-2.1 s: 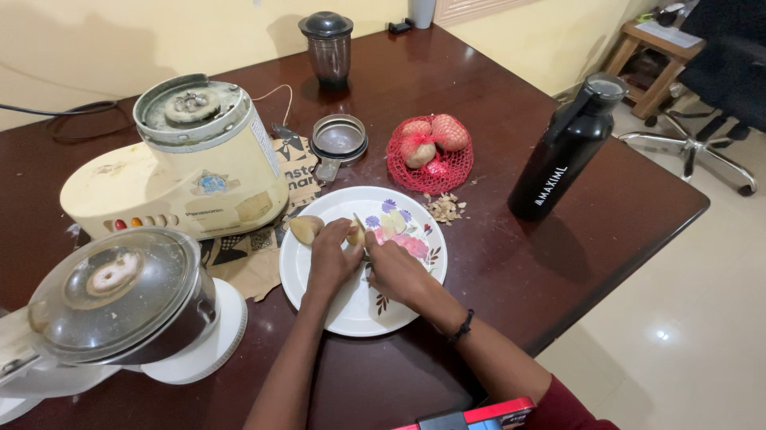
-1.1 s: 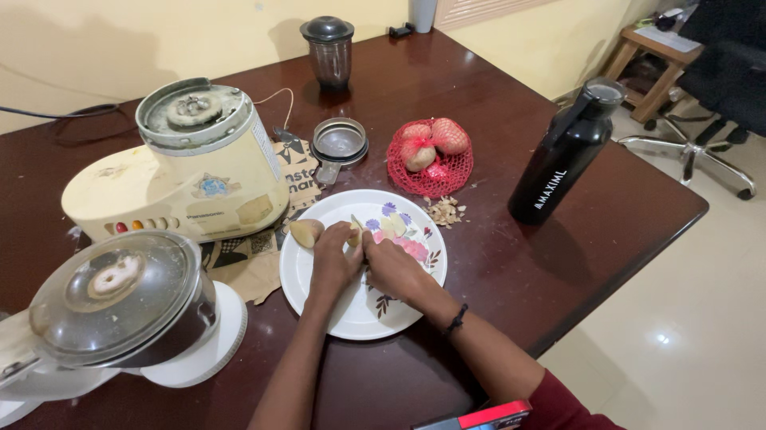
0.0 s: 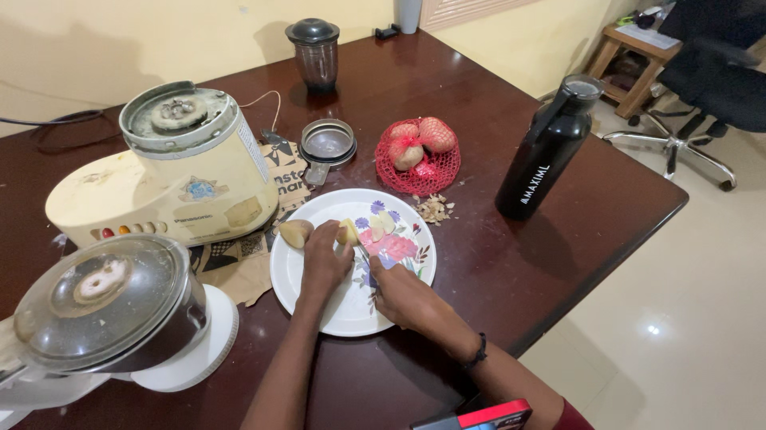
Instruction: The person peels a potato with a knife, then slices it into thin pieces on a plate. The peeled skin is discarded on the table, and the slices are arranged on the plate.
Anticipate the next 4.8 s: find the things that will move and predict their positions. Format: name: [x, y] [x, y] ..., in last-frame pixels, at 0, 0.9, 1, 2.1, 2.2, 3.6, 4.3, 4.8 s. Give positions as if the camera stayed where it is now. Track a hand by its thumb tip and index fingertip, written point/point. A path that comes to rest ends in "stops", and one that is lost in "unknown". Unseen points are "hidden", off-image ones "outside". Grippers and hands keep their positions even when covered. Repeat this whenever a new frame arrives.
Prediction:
small kitchen knife: [365, 253] [357, 237] [360, 239] [355, 233] [355, 233] [353, 232] [347, 226] [346, 224]
right hand: [384, 296]/[379, 256] [375, 281]/[367, 242] [376, 287]/[370, 245] [373, 274]/[367, 234] [372, 274]/[367, 236] [373, 274]/[367, 237] [363, 257]/[355, 229] [359, 253]/[356, 227]

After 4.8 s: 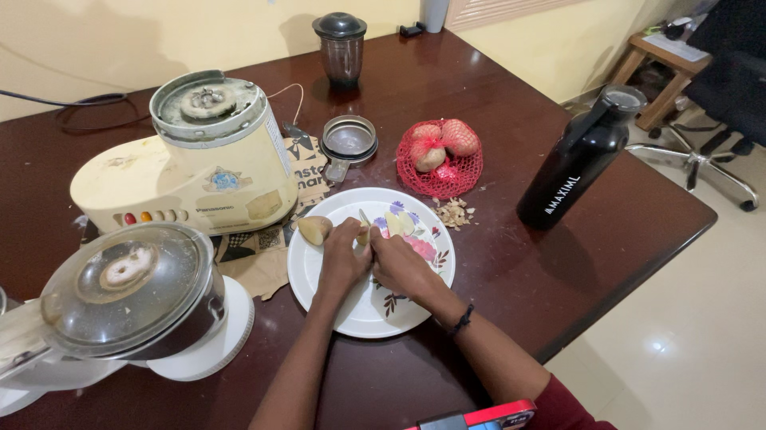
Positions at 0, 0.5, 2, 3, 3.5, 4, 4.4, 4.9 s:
small kitchen knife: [367, 223] [373, 232] [389, 253] [389, 242] [375, 231] stops
right hand: [379, 253]/[376, 227] [386, 267]/[380, 236] [410, 294]/[400, 253] [403, 275]/[397, 244] [390, 270]/[383, 234] [391, 273]/[385, 234] stops

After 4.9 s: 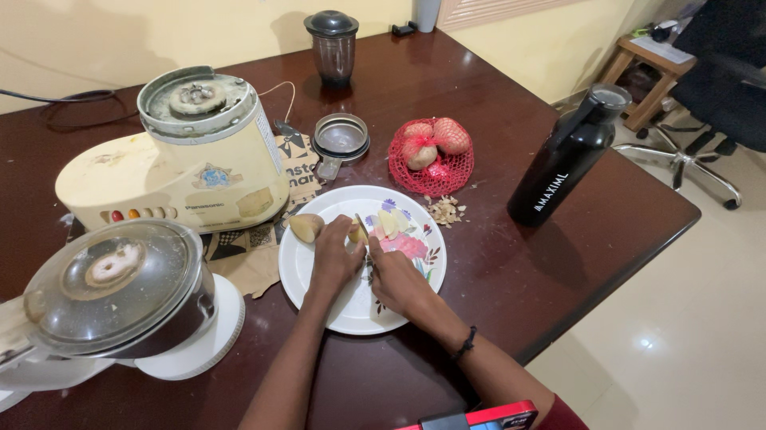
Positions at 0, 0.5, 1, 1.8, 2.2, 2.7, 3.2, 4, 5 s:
small kitchen knife: [364, 229] [363, 228] [361, 225] [360, 224] [360, 224] [359, 225] [359, 225] [363, 229] [380, 254]
right hand: [380, 273]/[377, 227] [380, 272]/[377, 234] [379, 267]/[373, 234] [375, 268]/[371, 228] [374, 270]/[371, 229] [373, 266]/[368, 230] [374, 264]/[369, 234] [378, 271]/[374, 234] [408, 285]/[387, 253]

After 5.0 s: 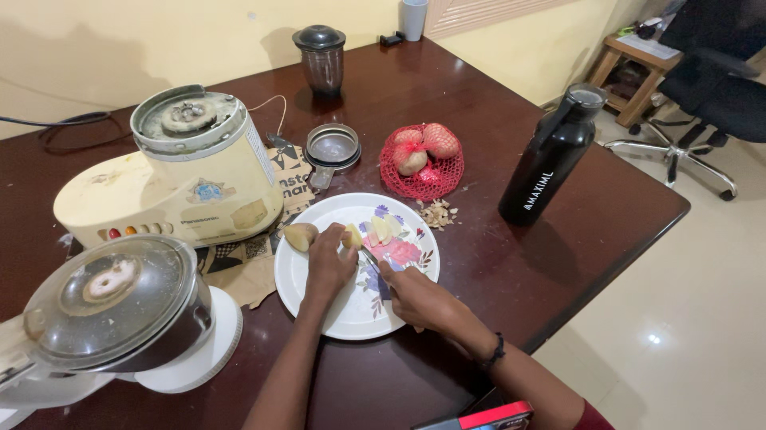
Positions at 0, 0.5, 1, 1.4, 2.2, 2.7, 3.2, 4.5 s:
small kitchen knife: [371, 259] [380, 244] [378, 231] [358, 233] [354, 236] stops
right hand: [400, 288]/[378, 258] [401, 281]/[389, 248] [390, 263]/[383, 231] [376, 269]/[367, 234] [370, 283]/[365, 241] stops

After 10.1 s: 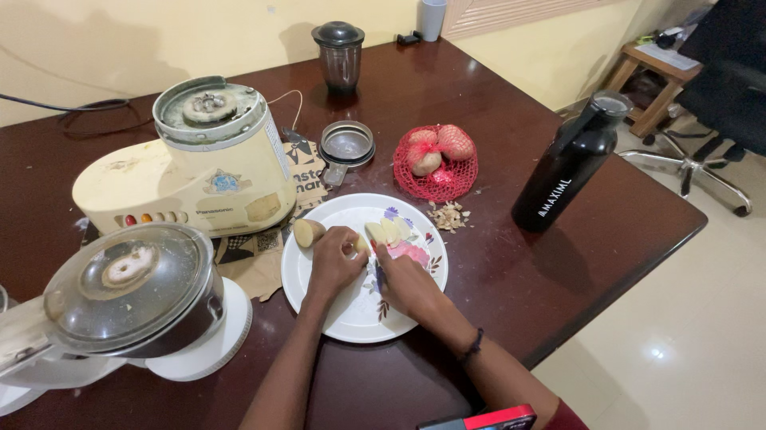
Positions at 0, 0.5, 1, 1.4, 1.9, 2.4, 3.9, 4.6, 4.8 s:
small kitchen knife: [372, 238] [377, 236] [365, 242] [365, 240] [364, 239] [363, 238] [364, 242] [379, 264] [387, 262]
right hand: [388, 281]/[384, 241] [393, 264]/[380, 234] [386, 282]/[377, 246] [384, 285]/[378, 246] [383, 287]/[377, 245] [382, 281]/[376, 244] [384, 277]/[370, 247] [409, 296]/[389, 267] [416, 297]/[402, 268]

